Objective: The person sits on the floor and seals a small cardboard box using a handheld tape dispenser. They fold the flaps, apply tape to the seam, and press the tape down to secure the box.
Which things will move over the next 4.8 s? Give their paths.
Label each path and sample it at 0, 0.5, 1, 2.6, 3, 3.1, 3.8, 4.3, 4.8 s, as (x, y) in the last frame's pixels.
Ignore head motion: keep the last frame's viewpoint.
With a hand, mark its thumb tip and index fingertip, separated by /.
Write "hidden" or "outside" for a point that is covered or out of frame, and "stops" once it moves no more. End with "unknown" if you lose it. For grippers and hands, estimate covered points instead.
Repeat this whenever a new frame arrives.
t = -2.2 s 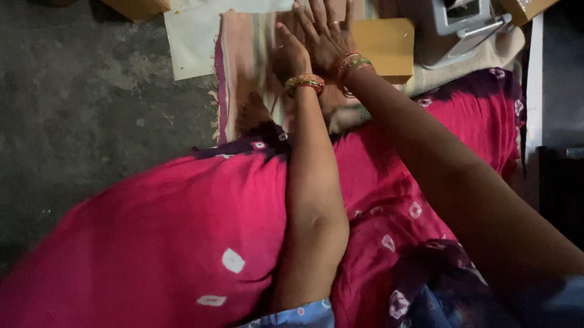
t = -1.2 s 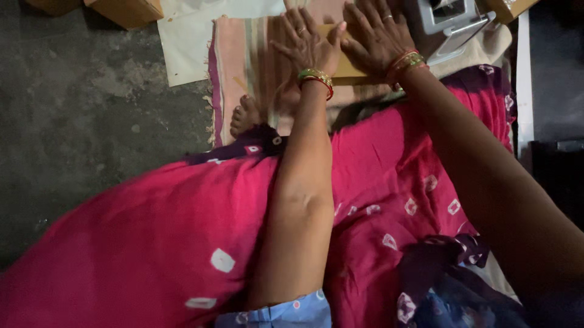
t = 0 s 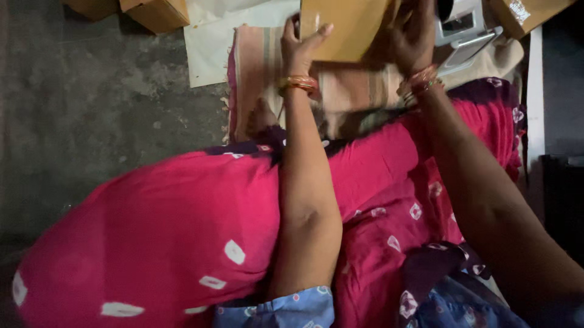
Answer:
small brown cardboard box: (347, 27) (359, 25) (353, 28) (358, 63) (343, 48) (363, 30) (351, 41) (353, 59) (353, 64)
left hand: (326, 26)/(306, 13) (303, 38)/(310, 40) (326, 50)/(317, 37) (327, 53)/(316, 62) (313, 40)/(301, 24) (302, 40)/(302, 38) (316, 57)/(302, 44) (309, 36)/(304, 46) (290, 36)/(295, 65)
right hand: (391, 22)/outside (297, 42)/(295, 15) (377, 9)/(375, 3) (352, 16)/(356, 8) (306, 31)/(311, 25) (300, 35)/(302, 26) (370, 21)/(374, 15) (350, 70)/(360, 38) (301, 76)/(297, 33)

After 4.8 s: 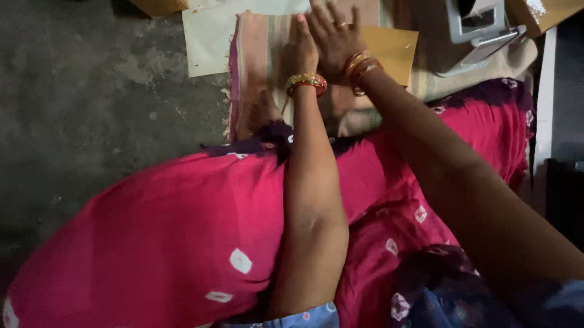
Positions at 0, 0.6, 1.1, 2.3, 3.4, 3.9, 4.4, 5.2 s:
small brown cardboard box: (367, 53) (361, 52) (361, 55) (357, 14) (392, 18) (390, 22) (388, 18) (366, 28)
left hand: (301, 18)/(304, 50) (308, 31)/(308, 51) (313, 29)/(314, 48) outside (396, 13)/outside (403, 10)/outside (387, 24)/outside (355, 35)/outside
right hand: (311, 63)/(310, 15) (367, 61)/(390, 15) (369, 35)/outside outside outside outside outside outside

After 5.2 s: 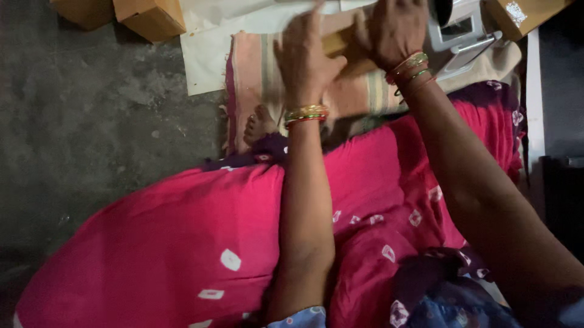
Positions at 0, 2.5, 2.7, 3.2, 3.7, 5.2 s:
small brown cardboard box: (347, 47) (354, 39) (355, 41) (373, 47) (356, 47) (342, 54)
left hand: (338, 54)/(318, 10) (349, 40)/(341, 19) (360, 42)/(341, 25) (334, 52)/(324, 14) (334, 27)/(317, 35) (334, 69)/(309, 43)
right hand: (363, 19)/outside (376, 9)/(376, 5) (380, 13)/(379, 11) (344, 30)/(351, 24) (404, 20)/(386, 22) (329, 46)/(339, 9)

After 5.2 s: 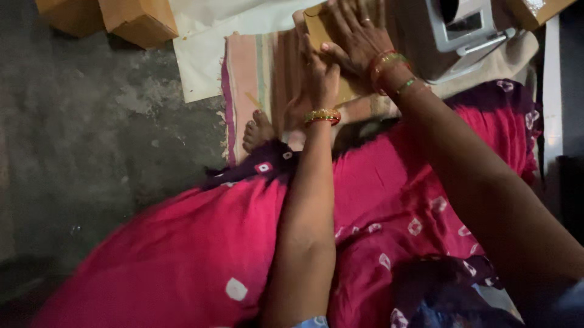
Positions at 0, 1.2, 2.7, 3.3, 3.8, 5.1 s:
left hand: (332, 65)/(305, 37) (320, 55)/(319, 86) (304, 29)/(315, 20) (346, 35)/(337, 28) (357, 33)/(344, 26) (314, 17)/(317, 22)
right hand: (323, 45)/(334, 2) (329, 107)/(355, 66) (444, 40)/(446, 26) outside (414, 5)/outside (367, 20)/(355, 24)

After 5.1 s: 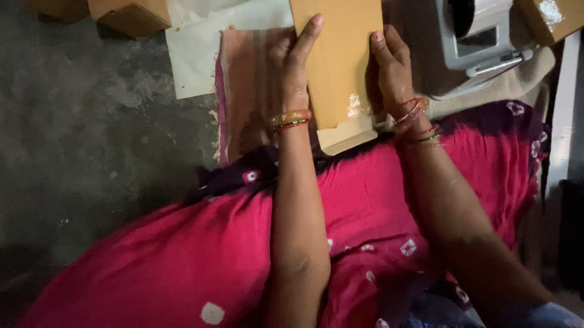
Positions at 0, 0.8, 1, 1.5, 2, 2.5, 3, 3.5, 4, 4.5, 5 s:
small brown cardboard box: (339, 59) (326, 70) (331, 71) (344, 68) (350, 62) (344, 49) (338, 32) (324, 27) (332, 48) (361, 61) (348, 45)
left hand: (317, 24)/(321, 27) (317, 43)/(341, 28) (334, 38)/(330, 17) (350, 41)/(332, 13) (360, 45)/(341, 17) (357, 36)/outside (319, 16)/outside (356, 38)/(318, 5) (333, 32)/(324, 1) (391, 36)/outside (344, 35)/outside
right hand: (375, 29)/(362, 32) (344, 55)/(334, 59) (348, 55)/(327, 65) (342, 83)/(344, 44) (346, 84)/(343, 44) (340, 113)/(363, 27) (324, 89)/(403, 7) (331, 102)/(348, 32) (336, 112)/(367, 19) (345, 96)/(363, 34) (334, 120)/(394, 12)

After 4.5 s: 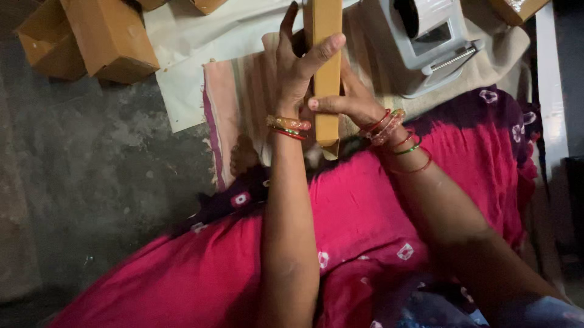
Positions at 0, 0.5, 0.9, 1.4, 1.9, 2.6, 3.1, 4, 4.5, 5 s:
small brown cardboard box: (325, 68) (300, 59) (304, 39) (340, 73) (342, 83) (340, 90) (335, 93) (298, 94) (302, 93) (306, 94)
left hand: (339, 44)/(296, 0) (289, 53)/(273, 1) (277, 26)/(223, 1) (341, 51)/outside (321, 42)/(315, 19) (326, 40)/(317, 5) (330, 41)/(315, 11) (282, 48)/(258, 30) (287, 46)/(264, 31) (290, 49)/(268, 31)
right hand: (314, 105)/(329, 41) (302, 130)/(337, 21) (307, 90)/(354, 17) (357, 56)/outside (383, 47)/(394, 21) (385, 49)/(388, 24) (366, 40)/(377, 26) (433, 43)/(451, 38) (467, 51)/(458, 53) (468, 71)/(459, 72)

